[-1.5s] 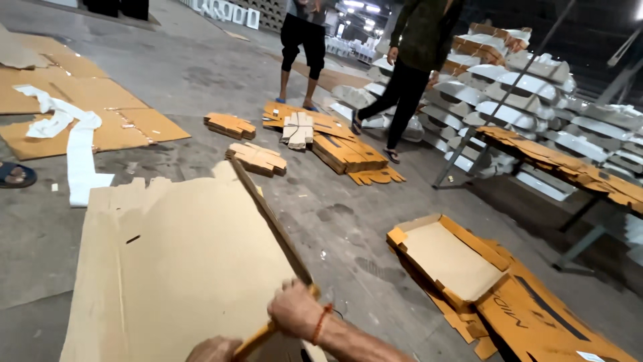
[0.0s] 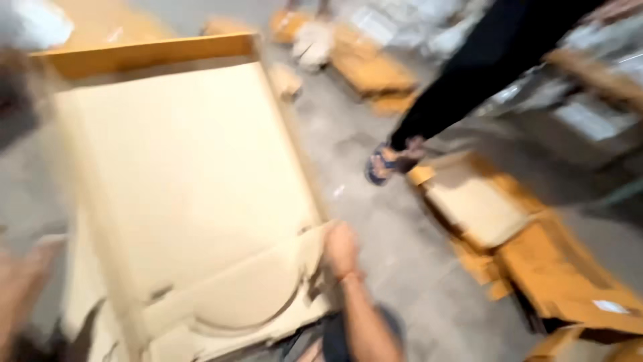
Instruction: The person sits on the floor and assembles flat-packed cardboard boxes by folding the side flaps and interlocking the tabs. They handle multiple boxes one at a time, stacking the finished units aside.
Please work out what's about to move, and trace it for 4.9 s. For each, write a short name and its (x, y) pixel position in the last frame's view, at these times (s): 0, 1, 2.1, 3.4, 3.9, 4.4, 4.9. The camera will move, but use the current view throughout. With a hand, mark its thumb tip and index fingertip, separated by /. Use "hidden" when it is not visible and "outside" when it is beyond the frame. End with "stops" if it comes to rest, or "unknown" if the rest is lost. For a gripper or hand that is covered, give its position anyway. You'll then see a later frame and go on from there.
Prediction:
orange cardboard tray box with rounded flap: (186, 186) (218, 250) (210, 255) (206, 262) (205, 264) (207, 251) (210, 229)
left hand: (68, 247)/(22, 225) (113, 310)/(128, 293) (149, 289)/(143, 293) (193, 333)/(158, 289) (147, 285)/(147, 284) (152, 290)/(152, 285) (153, 288)/(155, 281)
right hand: (331, 230)/(335, 232) (306, 235)/(310, 230) (291, 245)/(290, 244) (271, 298)/(290, 259) (308, 267)/(298, 254) (301, 284)/(300, 258) (311, 287)/(298, 262)

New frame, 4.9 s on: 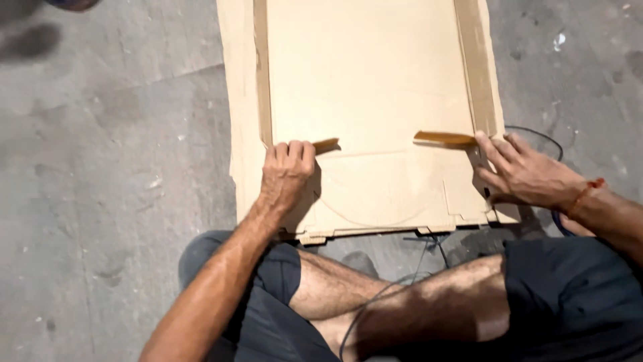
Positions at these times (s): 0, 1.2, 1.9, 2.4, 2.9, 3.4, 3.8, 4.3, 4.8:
orange cardboard tray box with rounded flap: (367, 90) (364, 66) (378, 72) (382, 42) (386, 37) (379, 34) (376, 43) (374, 35) (380, 34)
left hand: (300, 155)/(301, 148) (294, 152)/(294, 144) (307, 204)/(303, 160) (276, 170)/(300, 151) (272, 164)/(296, 148) (274, 156)/(300, 139) (304, 146)/(291, 139) (306, 151)/(289, 144) (308, 176)/(306, 156)
right hand: (489, 200)/(479, 159) (500, 184)/(481, 159) (482, 112)/(493, 125) (463, 145)/(475, 134) (484, 157)/(473, 133) (472, 144)/(468, 130) (461, 152)/(463, 148) stops

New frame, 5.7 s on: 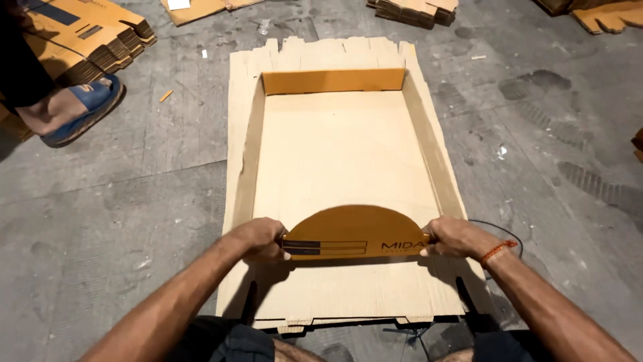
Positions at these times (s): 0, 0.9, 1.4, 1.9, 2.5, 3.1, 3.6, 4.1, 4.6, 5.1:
orange cardboard tray box with rounded flap: (342, 161) hidden hidden (338, 153) (336, 162) (330, 153) (329, 155) (335, 167) (391, 180) (383, 212)

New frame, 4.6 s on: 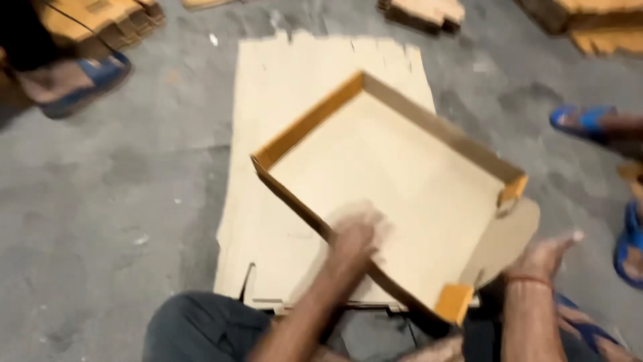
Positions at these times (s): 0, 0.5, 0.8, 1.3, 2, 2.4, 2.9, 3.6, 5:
orange cardboard tray box with rounded flap: (387, 191) (377, 222) (353, 163) (327, 163) (325, 177) (326, 183) (323, 198) (327, 178) (299, 240)
left hand: (377, 243)/(371, 244) (255, 177)/(248, 175) (239, 194)/(235, 197) (291, 246)/(289, 218) (272, 236)/(276, 231) (265, 243)/(267, 234) (262, 247)/(262, 243) (289, 268)/(276, 248) outside/(164, 332)
right hand: (583, 241)/(534, 221) (553, 251)/(550, 251) (471, 226)/(474, 222) (364, 275)/(371, 270) (372, 261)/(373, 248) (374, 261)/(375, 253) (375, 264)/(375, 256) (368, 272)/(369, 260) outside/(474, 325)

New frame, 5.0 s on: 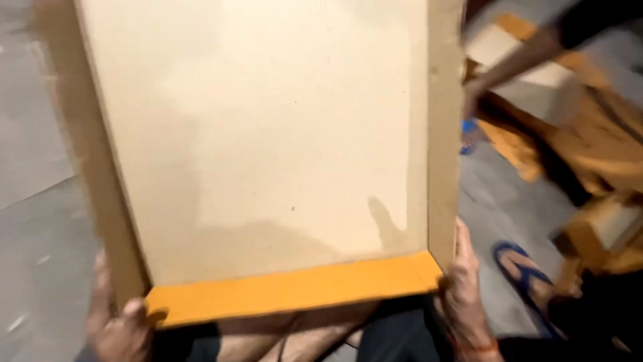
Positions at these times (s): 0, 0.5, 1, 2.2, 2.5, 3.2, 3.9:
orange cardboard tray box with rounded flap: (271, 141) (437, 205) outside hidden hidden hidden hidden
flat die-cut cardboard box blank with orange underside: (314, 197) (314, 197) (314, 197) (314, 197) (314, 197) (233, 132) (241, 141)
right hand: (453, 253)/(437, 216) outside outside unknown

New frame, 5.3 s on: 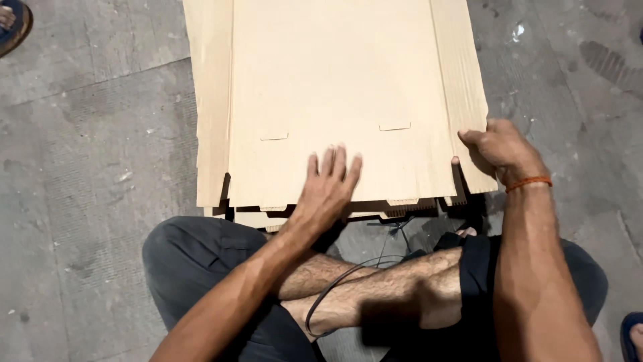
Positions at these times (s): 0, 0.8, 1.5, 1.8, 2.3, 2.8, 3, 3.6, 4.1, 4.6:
flat die-cut cardboard box blank with orange underside: (337, 90) (331, 70) (329, 82) (327, 88) (327, 91) (332, 90) (325, 94) (323, 97) (326, 98) (318, 94)
left hand: (347, 195)/(355, 154) (343, 116)/(310, 60) (340, 176)/(354, 160) (351, 180)/(360, 157) (350, 178)/(373, 158) (354, 186)/(374, 167) (357, 187)/(373, 166) (358, 187)/(372, 165) (355, 186)/(371, 165) (356, 191)/(369, 170)
right hand: (463, 129)/(462, 134) (455, 143)/(462, 149) (459, 129)/(444, 120) (433, 154)/(426, 154) (449, 157)/(465, 158) (460, 125)/(453, 130) (432, 134)/(418, 133) (415, 129)/(418, 127) (453, 138)/(477, 102) (436, 135)/(430, 110)

